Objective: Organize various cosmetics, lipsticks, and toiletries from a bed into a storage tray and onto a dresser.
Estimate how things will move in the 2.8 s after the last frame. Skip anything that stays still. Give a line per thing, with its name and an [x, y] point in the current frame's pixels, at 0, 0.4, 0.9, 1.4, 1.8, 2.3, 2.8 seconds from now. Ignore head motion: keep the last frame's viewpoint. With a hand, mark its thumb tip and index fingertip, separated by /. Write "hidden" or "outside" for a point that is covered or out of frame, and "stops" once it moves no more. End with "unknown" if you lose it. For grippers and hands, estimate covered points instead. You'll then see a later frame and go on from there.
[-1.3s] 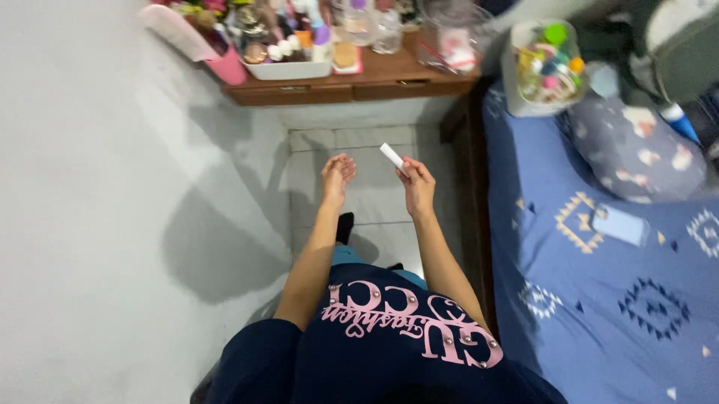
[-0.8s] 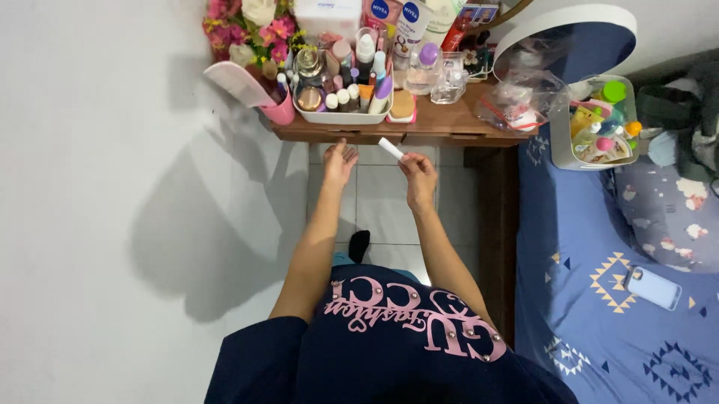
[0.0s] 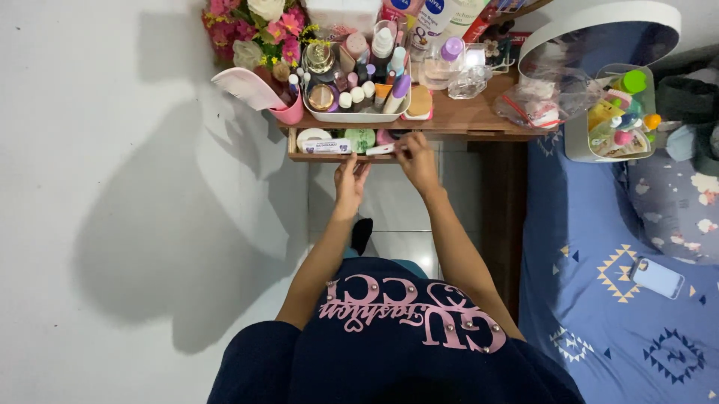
small white tube: [382, 149] [394, 138] hidden hidden hidden hidden hidden
wooden dresser drawer: [346, 153] [369, 146] [566, 269] stops
left hand: [353, 154]/[354, 154] [340, 138]/[346, 133] [421, 162]/[422, 173] [523, 347]/[528, 341] [527, 371]/[531, 376] [534, 311]/[514, 304] [412, 246]/[418, 253]
right hand: [394, 149]/[399, 143] [429, 160]/[426, 150] [470, 253]/[464, 258] [520, 338]/[514, 329] [505, 362]/[501, 361] [477, 347]/[474, 347] [486, 269]/[487, 267]

